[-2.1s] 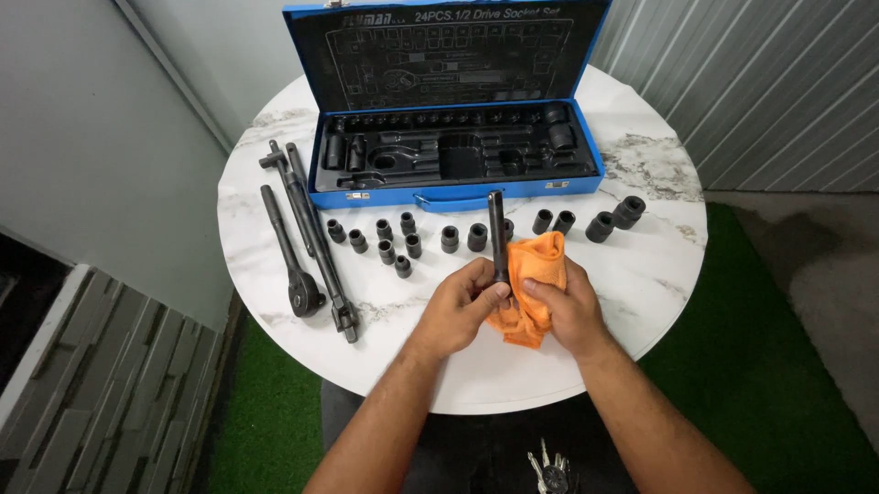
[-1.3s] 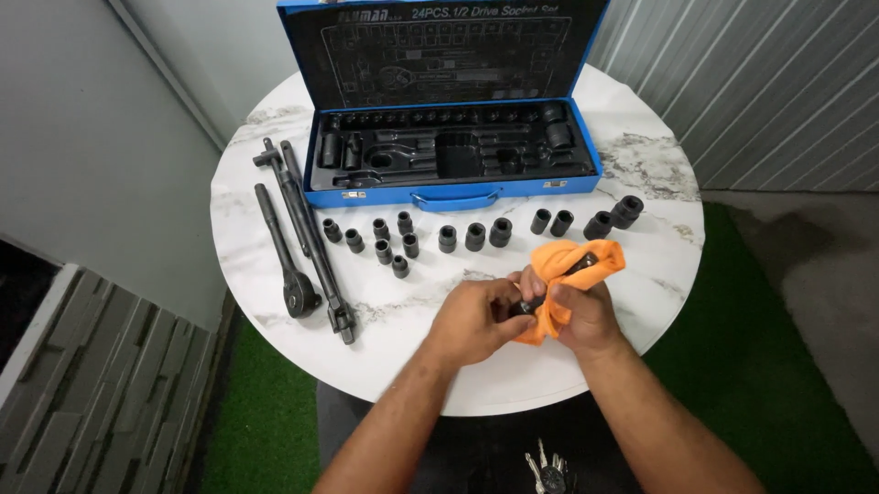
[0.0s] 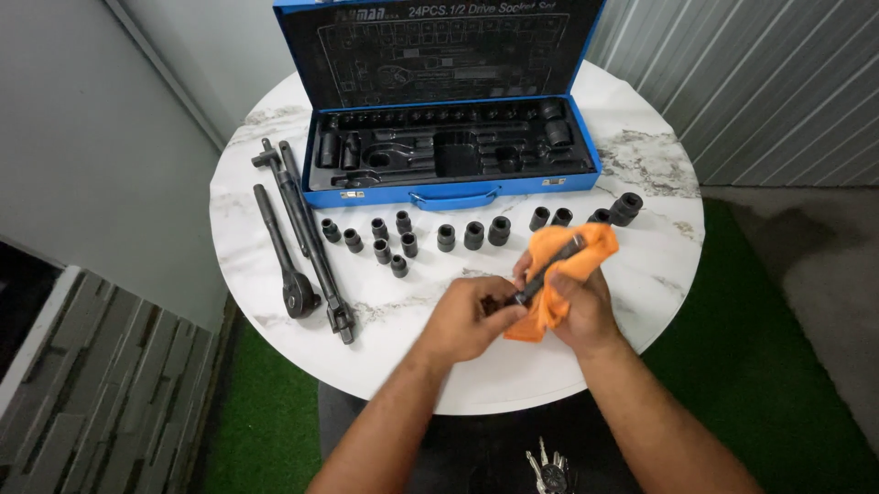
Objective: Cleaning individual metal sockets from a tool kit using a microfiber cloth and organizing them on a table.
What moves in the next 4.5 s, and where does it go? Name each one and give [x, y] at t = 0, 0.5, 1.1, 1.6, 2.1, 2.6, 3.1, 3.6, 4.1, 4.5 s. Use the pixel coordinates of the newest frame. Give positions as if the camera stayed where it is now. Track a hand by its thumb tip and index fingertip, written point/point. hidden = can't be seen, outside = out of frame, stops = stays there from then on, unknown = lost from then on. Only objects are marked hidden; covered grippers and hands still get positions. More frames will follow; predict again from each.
black socket extension bar: [547, 269] [477, 246] [485, 245] [488, 246] [489, 246] [490, 247] [491, 249] [499, 248] [519, 249] [512, 258]
orange microfiber cloth: [560, 272] [549, 276] [546, 276] [546, 277] [546, 277] [546, 277] [546, 277] [550, 258] [536, 244] [542, 237]
left hand: [522, 316]/[518, 304] [501, 280]/[509, 284] [498, 287]/[507, 292] [501, 287]/[509, 295] [503, 289]/[510, 296] [503, 290]/[507, 299] [506, 290]/[508, 299] [509, 287]/[508, 298] [511, 289]/[497, 286] [512, 288]/[494, 282]
right hand: [547, 268]/[537, 253] [564, 247]/[533, 250] [561, 250]/[531, 256] [559, 250]/[538, 245] [558, 254]/[537, 243] [559, 250]/[536, 248] [559, 251]/[537, 248] [564, 228]/[545, 232] [505, 244]/[515, 224] [532, 230]/[539, 223]

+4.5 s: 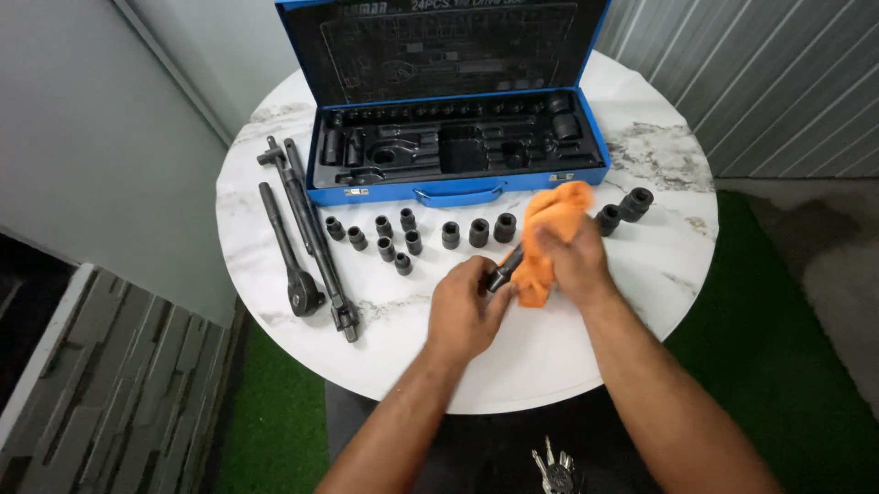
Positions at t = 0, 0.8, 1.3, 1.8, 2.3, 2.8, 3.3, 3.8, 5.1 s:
black socket extension bar: [515, 257] [516, 252] [512, 248] [510, 248] [525, 246] [529, 241] [478, 243] [493, 253] [510, 252]
orange microfiber cloth: [547, 235] [548, 246] [549, 246] [551, 247] [542, 247] [524, 264] [527, 257] [534, 256] [545, 256]
left hand: [515, 287]/[497, 280] [478, 262]/[485, 258] [487, 264]/[488, 266] [490, 275]/[478, 257] [485, 262]/[496, 288] [494, 252]/[488, 237] [467, 240]/[468, 235] [470, 244]/[485, 248] [510, 273]/[515, 267]
right hand: [536, 228]/[544, 220] [531, 239]/[550, 205] [533, 231]/[544, 219] [545, 224]/[555, 216] [521, 251]/[527, 228] [509, 263]/[511, 246] [501, 261]/[515, 237] [512, 255]/[525, 233] [538, 227]/[539, 222]

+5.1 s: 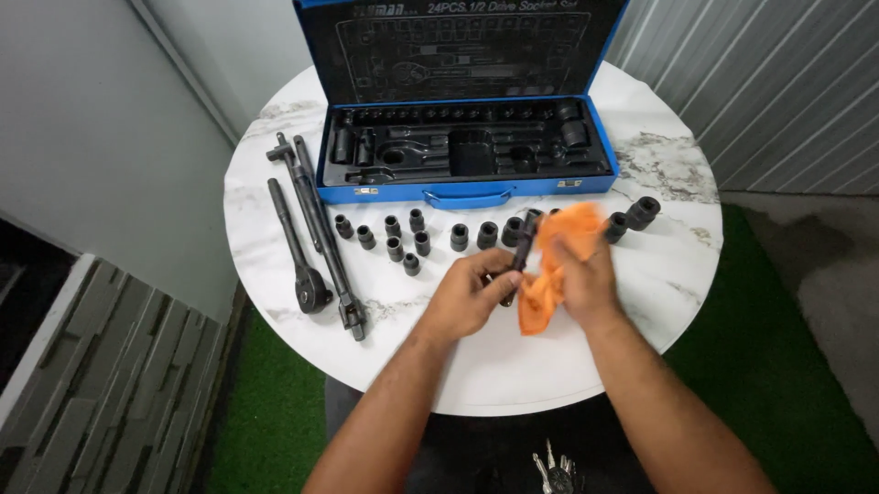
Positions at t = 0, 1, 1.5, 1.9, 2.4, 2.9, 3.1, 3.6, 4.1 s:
black socket extension bar: [521, 255] [514, 254] [559, 245] [486, 118] [497, 133] [525, 128] [504, 133] stops
orange microfiber cloth: [555, 261] [555, 263] [586, 247] [501, 299] [503, 301] [504, 296] stops
left hand: [521, 275]/[526, 270] [506, 266]/[503, 248] [508, 269]/[515, 251] [439, 137]/[441, 129] [451, 148]/[455, 142] [491, 165]/[482, 132] [513, 163]/[482, 135] [528, 193]/[487, 138] [482, 150]/[466, 126]
right hand: [549, 232]/[550, 227] [566, 235]/[568, 244] [604, 220]/[605, 225] [502, 317]/[522, 302] [495, 319]/[516, 304] [499, 311]/[518, 304] stops

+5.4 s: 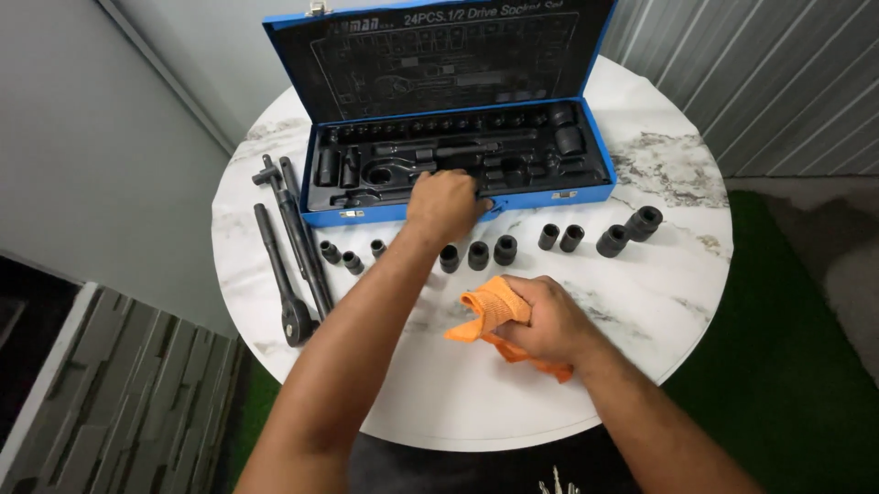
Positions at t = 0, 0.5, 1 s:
left hand: [485, 204]/[469, 198] [498, 208]/[486, 205] [497, 214]/[487, 209]

